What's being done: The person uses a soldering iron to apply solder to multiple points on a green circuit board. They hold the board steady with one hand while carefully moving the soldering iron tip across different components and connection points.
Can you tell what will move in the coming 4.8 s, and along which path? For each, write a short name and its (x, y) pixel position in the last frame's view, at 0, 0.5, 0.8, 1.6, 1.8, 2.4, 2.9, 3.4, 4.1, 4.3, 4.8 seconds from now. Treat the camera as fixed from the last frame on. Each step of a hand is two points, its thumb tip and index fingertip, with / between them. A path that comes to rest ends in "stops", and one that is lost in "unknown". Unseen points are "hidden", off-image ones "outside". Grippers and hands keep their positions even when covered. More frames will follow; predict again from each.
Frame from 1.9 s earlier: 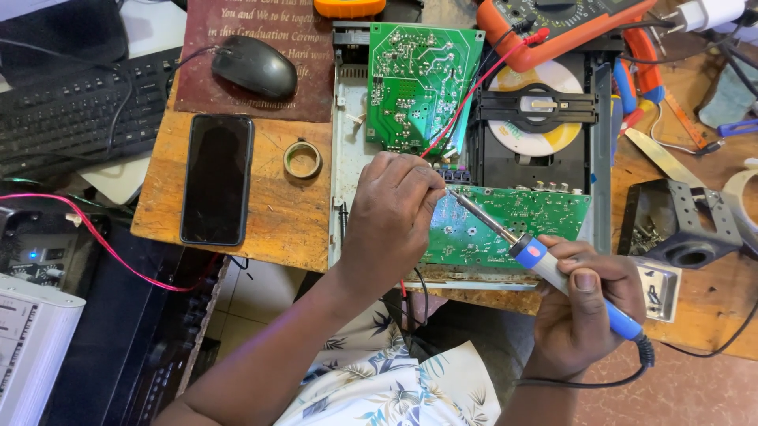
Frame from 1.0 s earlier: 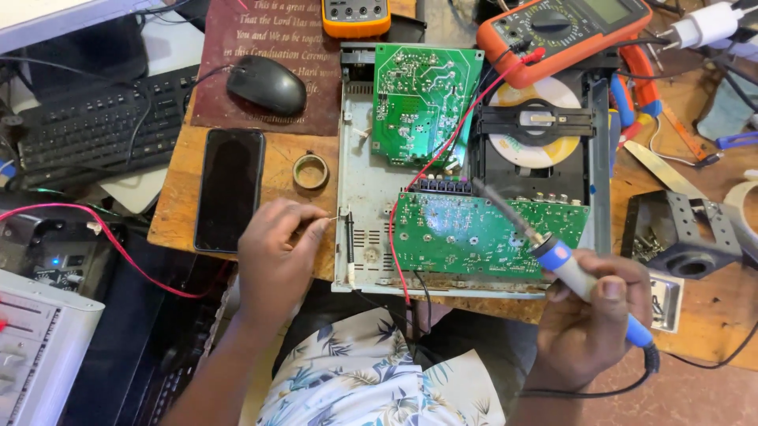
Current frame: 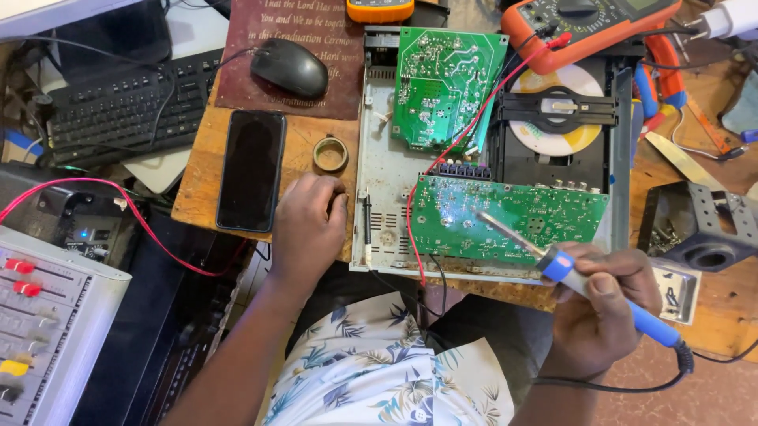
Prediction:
blue and grey soldering iron: (558, 265) (540, 270) (543, 276) (554, 272) (562, 268) (560, 266) (556, 266) (556, 264) (562, 258) stops
left hand: (340, 197)/(343, 191) (339, 193)/(340, 194) (338, 189)/(340, 191) (431, 226)/(416, 177) (421, 233)/(419, 181) (422, 225)/(416, 178) (431, 201)/(435, 160) (433, 212)/(437, 159) stops
right hand: (596, 278)/(582, 270) (581, 274)/(564, 272) (582, 281)/(565, 280) (594, 279)/(581, 274) (607, 278)/(589, 277) (605, 275)/(587, 272) (605, 274)/(588, 270) (601, 274)/(582, 273) (606, 269)/(589, 268) stops

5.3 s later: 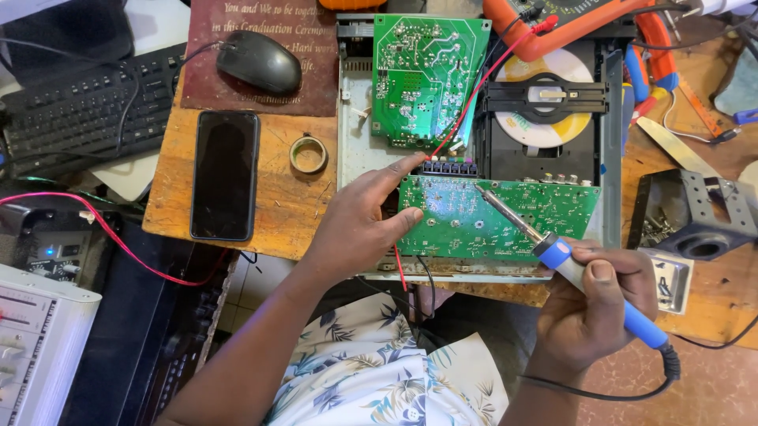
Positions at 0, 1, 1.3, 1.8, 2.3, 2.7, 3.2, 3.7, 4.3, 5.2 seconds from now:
blue and grey soldering iron: (553, 252) (549, 254) (550, 253) (554, 251) (566, 240) (570, 233) (564, 232) (565, 236) (557, 242) (557, 246)
right hand: (599, 266)/(586, 264) (575, 283)/(573, 272) (572, 276)/(569, 271) (593, 263)/(578, 259) (611, 242)/(584, 247) (616, 238)/(596, 239) (588, 240)/(588, 236) (597, 233)/(591, 252) (578, 245)/(585, 250) (573, 253)/(584, 250)

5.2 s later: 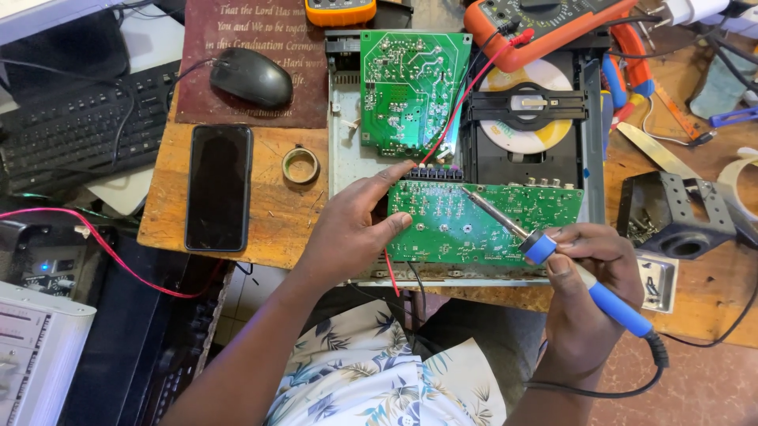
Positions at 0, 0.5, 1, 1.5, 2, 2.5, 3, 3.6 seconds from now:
blue and grey soldering iron: (539, 247) (550, 248) (550, 255) outside (707, 277) (689, 276) stops
right hand: (556, 254)/(567, 251) (572, 256)/(578, 248) (572, 260)/(577, 254) outside (700, 281)/(727, 286) (723, 322)/(729, 304) unknown

